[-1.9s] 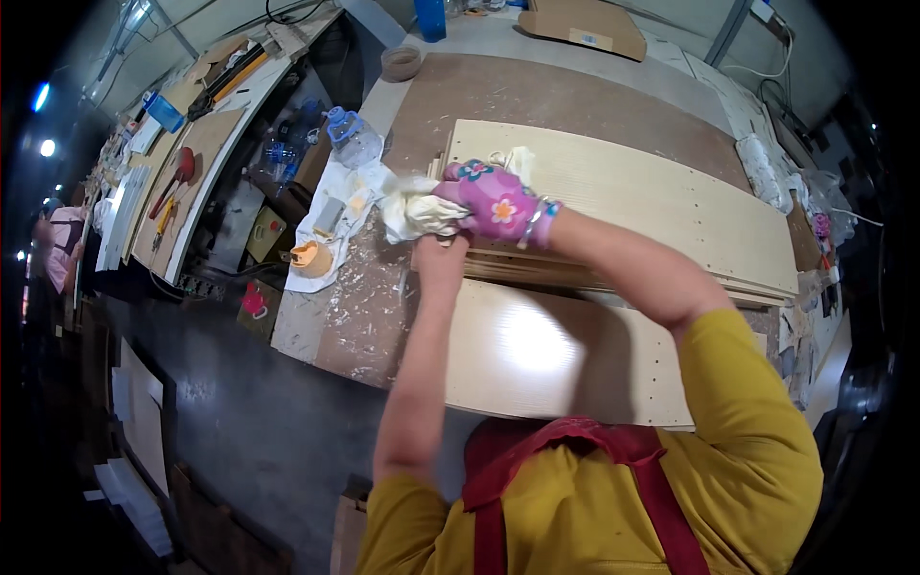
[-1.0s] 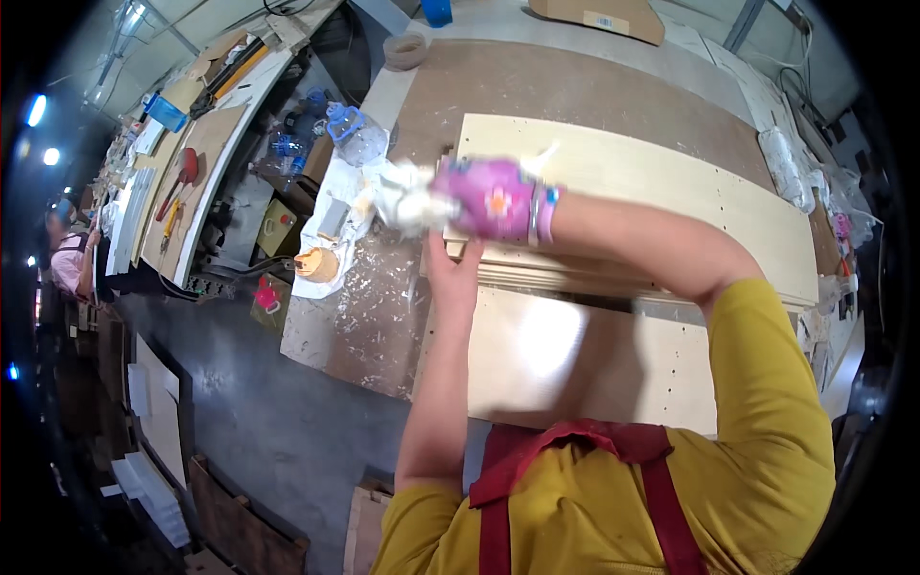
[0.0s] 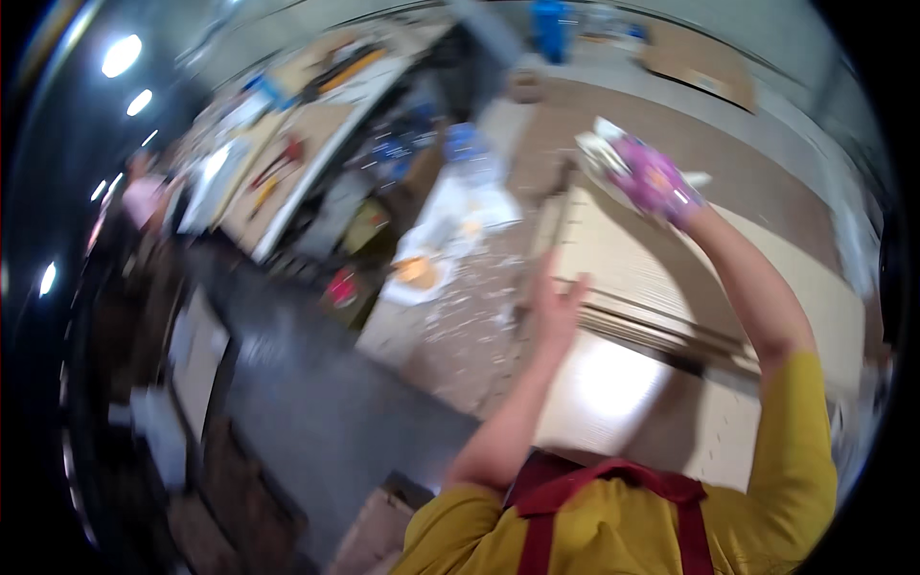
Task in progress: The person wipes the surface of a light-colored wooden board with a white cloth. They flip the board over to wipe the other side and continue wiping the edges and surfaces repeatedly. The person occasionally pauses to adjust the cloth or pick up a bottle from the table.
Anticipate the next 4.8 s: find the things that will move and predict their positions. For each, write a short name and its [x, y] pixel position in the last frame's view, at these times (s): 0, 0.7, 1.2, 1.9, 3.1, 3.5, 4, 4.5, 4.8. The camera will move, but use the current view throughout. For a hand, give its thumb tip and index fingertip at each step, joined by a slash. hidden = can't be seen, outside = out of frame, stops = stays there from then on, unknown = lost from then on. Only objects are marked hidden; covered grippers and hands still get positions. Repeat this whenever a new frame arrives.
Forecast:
white cloth: [602, 152] [731, 198] [827, 316] [804, 287] [827, 331] [845, 369] [862, 399] [858, 373] [856, 370]
light wooden board with drilled holes: [693, 266] [722, 275] [746, 301] [746, 288] [745, 287] [740, 281] [741, 283] [767, 306] [763, 300]
left hand: [587, 279]/[558, 254] [574, 273]/[556, 241] [551, 262]/[554, 239] [700, 211]/[684, 194] [689, 204]/[673, 191] [684, 198]/[667, 188] [688, 198]/[671, 189] [782, 242]/[760, 235] [781, 243]/[759, 237]
right hand: [618, 170]/[615, 153] [724, 224]/[725, 211] [810, 327]/[816, 311] [800, 319]/[800, 305] [817, 361]/[823, 344] [832, 378]/[840, 373] [860, 401]/[861, 401] [849, 372]/[849, 374] [837, 380]/[848, 370]

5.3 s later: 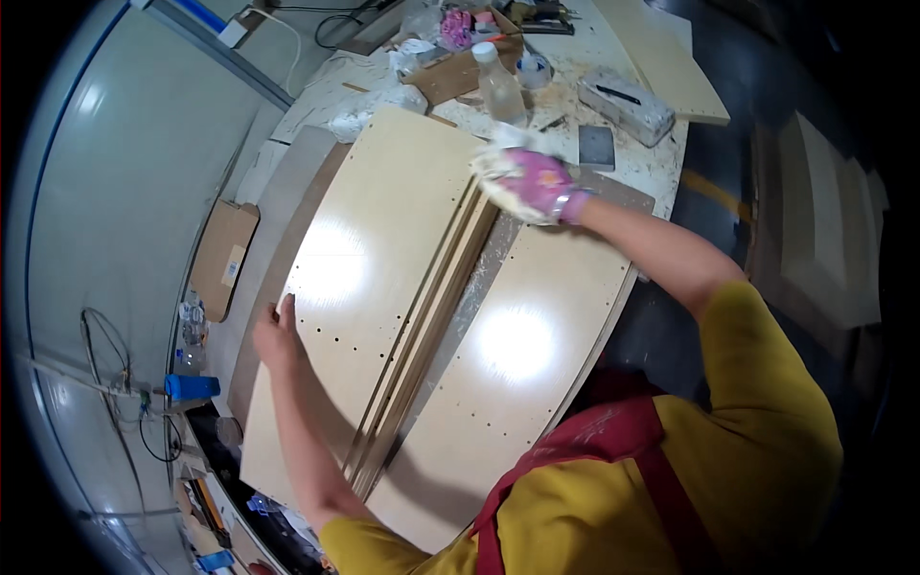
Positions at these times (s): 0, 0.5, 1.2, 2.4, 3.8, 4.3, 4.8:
white cloth: [497, 170] [588, 175] [580, 129] [428, 428] [435, 406] [567, 151] [576, 193]
light wooden board with drilled holes: [352, 305] [445, 324] [504, 348] [417, 466] [412, 479] [479, 348] [510, 287]
left hand: [289, 298]/[283, 316] [375, 429]/[341, 449] [457, 424]/[428, 449] [361, 542]/[345, 536] [345, 548]/[301, 553] [397, 486]/[370, 494] [499, 331]/[471, 328]
right hand: [495, 186]/[494, 175] [602, 145]/[590, 140] [581, 169]/[565, 141] [462, 435]/[420, 424] [483, 419]/[426, 408] [600, 163]/[571, 143] [569, 179]/[563, 192]

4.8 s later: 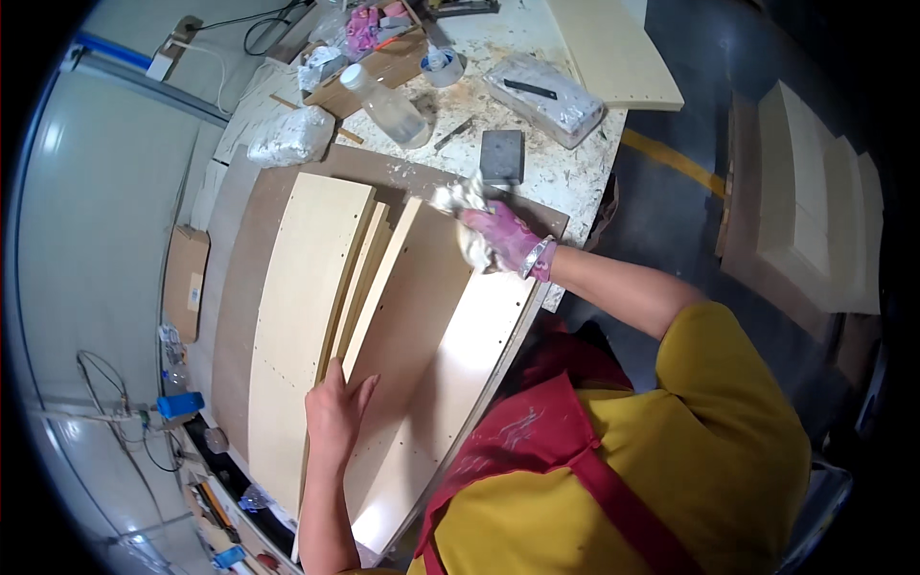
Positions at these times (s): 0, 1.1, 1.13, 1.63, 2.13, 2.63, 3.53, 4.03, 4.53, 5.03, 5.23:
white cloth: [467, 220] [501, 219] [495, 223] [370, 228] [589, 259] [574, 248] [547, 189] [397, 281] [313, 564] [319, 445] [334, 432]
light wooden board with drilled holes: [385, 338] [393, 370] [392, 371] [385, 408] [419, 427] [422, 463] [367, 446] [398, 421] [382, 462] [341, 493] [333, 498]
left hand: [375, 380]/[347, 381] [353, 438]/[334, 433] [353, 439]/[335, 433] [364, 429]/[341, 418] [443, 440]/[432, 413] [330, 538]/[333, 544] [308, 566]/[305, 547] [318, 551]/[317, 537] [316, 543]/[309, 529] [315, 545]/[310, 530] [299, 560]/[295, 554]
right hand: [456, 207]/[455, 217] [506, 226]/[501, 222] [500, 235]/[497, 230] [402, 284]/[385, 237] [523, 230]/[515, 243] [524, 237]/[522, 251] [520, 181]/[503, 169] [441, 330]/[409, 312] [310, 555]/[313, 551] [355, 453]/[327, 462] [365, 434]/[333, 445]

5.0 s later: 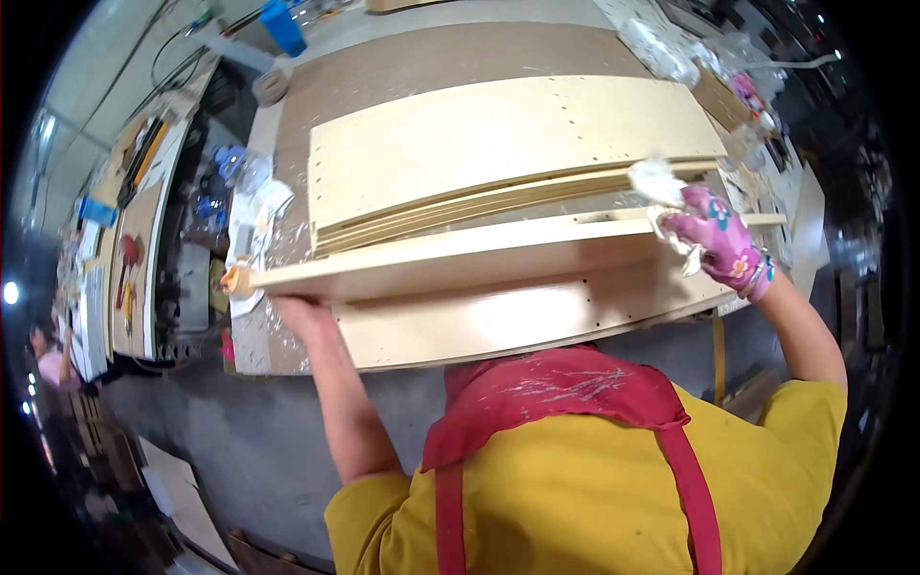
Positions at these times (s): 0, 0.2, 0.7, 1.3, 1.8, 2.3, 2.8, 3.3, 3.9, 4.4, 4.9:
white cloth: [666, 206] [675, 214] [500, 255] [687, 215] [680, 214] [679, 212] [680, 212] [663, 205] [735, 232] [801, 243] [749, 263]
light wooden board with drilled holes: [525, 259] [523, 259] [551, 257] [530, 261] [527, 264] [529, 262] [522, 261] [526, 266] [566, 225] [511, 225] [453, 209]
left hand: [263, 283]/[275, 261] [238, 278]/[234, 266] [467, 259]/[438, 243] [467, 254]/[447, 250] [487, 240]/[488, 241] [498, 240]/[501, 241] [466, 264]/[457, 241] [433, 256]/[412, 235] [591, 239]/[582, 218] [570, 251]/[569, 236] [538, 248]/[536, 203]
right hand: [674, 245]/[655, 222] [689, 245]/[672, 220] [529, 262]/[528, 244] [681, 258]/[673, 223] [681, 259]/[678, 219] [680, 257]/[677, 219] [676, 260]/[672, 216] [662, 238]/[666, 203] [751, 233]/[737, 228] [812, 263]/[806, 243] [754, 268]/[747, 257]

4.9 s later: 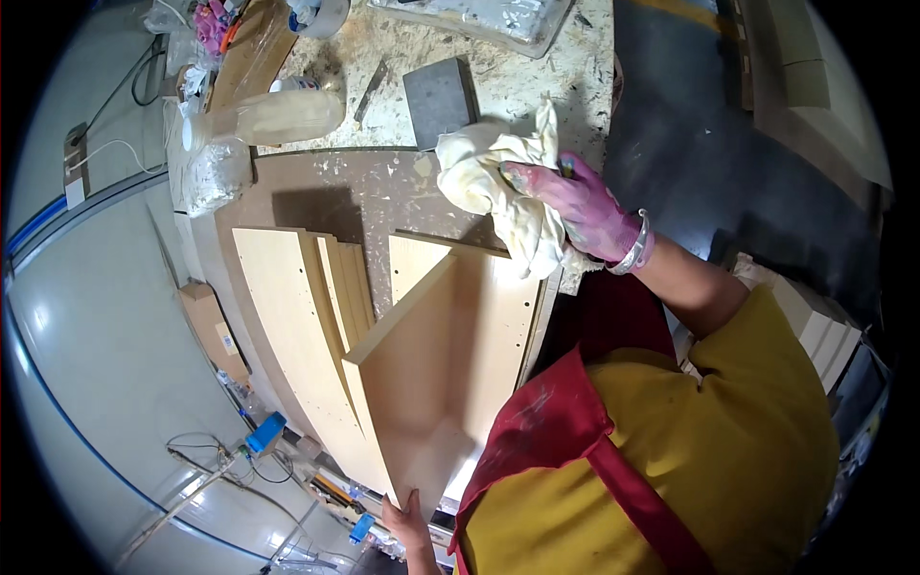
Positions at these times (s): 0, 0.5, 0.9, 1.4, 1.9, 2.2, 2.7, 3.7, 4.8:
white cloth: [503, 184] [378, 345] [502, 204] [460, 174] [372, 178] [320, 372] [376, 475] [320, 443] [243, 282]
light wooden board with drilled holes: [407, 381] [473, 372] [507, 360] [495, 344] [496, 326] stops
light wooden board with drilled holes: [295, 338] [295, 338] [295, 338] [295, 338] [295, 338] [350, 349] [352, 367] [352, 327] [346, 386]
left hand: [415, 492]/[389, 490] [438, 495]/[417, 484] [498, 465]/[484, 452] [500, 434]/[466, 426] [383, 496]/[373, 499] [376, 481]/[367, 475] [379, 487]/[368, 479] [386, 446]/[362, 441] [389, 456]/[355, 456]
right hand: [517, 177]/[490, 175] [391, 311]/[373, 356] [483, 162]/[469, 174] [452, 147]/[436, 147] [264, 170]/[270, 155] [333, 373]/[311, 371] [399, 469]/[391, 480] [342, 438]/[332, 437] [275, 315]/[266, 290]

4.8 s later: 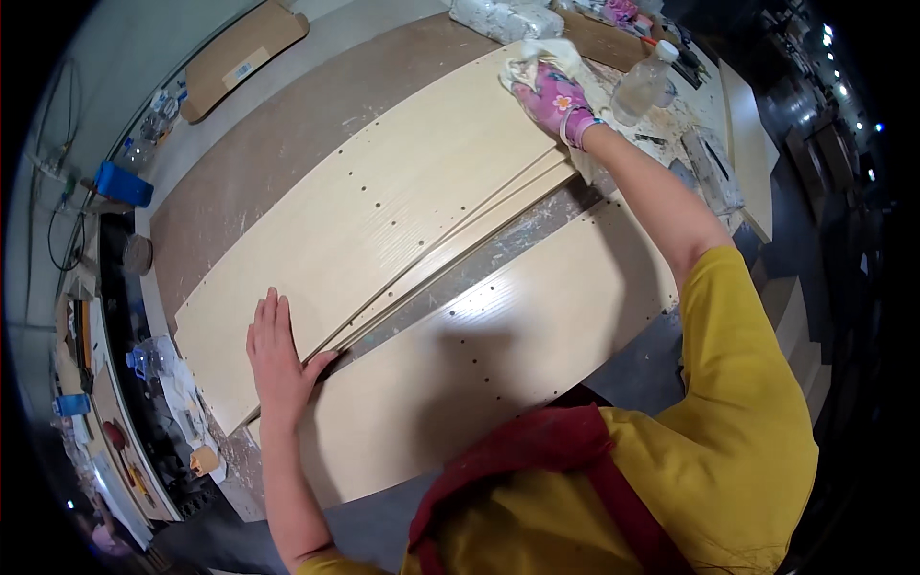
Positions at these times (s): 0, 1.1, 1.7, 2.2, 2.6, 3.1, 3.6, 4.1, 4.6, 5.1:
white cloth: [538, 65] [588, 120] [588, 103] [498, 64] [562, 101] [657, 276] [633, 307] [647, 308] [727, 282] [544, 312]
light wooden board with drilled holes: [374, 223] [401, 187] [412, 181] [433, 168] [448, 153] [450, 162] [442, 175] [413, 135] [528, 315] [498, 366]
left hand: [326, 346]/[281, 300] [357, 263]/[338, 215] [433, 154]/[419, 120] [430, 150]/[414, 120] [432, 147]/[417, 117] [382, 301]/[355, 239] [358, 318]/[346, 278] [240, 272]/[229, 276] [351, 425]/[337, 409] [395, 438]/[375, 423]
right hand: [487, 99]/[499, 85] [582, 156]/[575, 131] [582, 131]/[578, 128] [476, 107]/[476, 93] [540, 114]/[542, 95] [666, 270]/[652, 266] [643, 306]/[628, 303] [657, 309]/[643, 312] [756, 277]/[749, 262] [570, 341]/[560, 306]

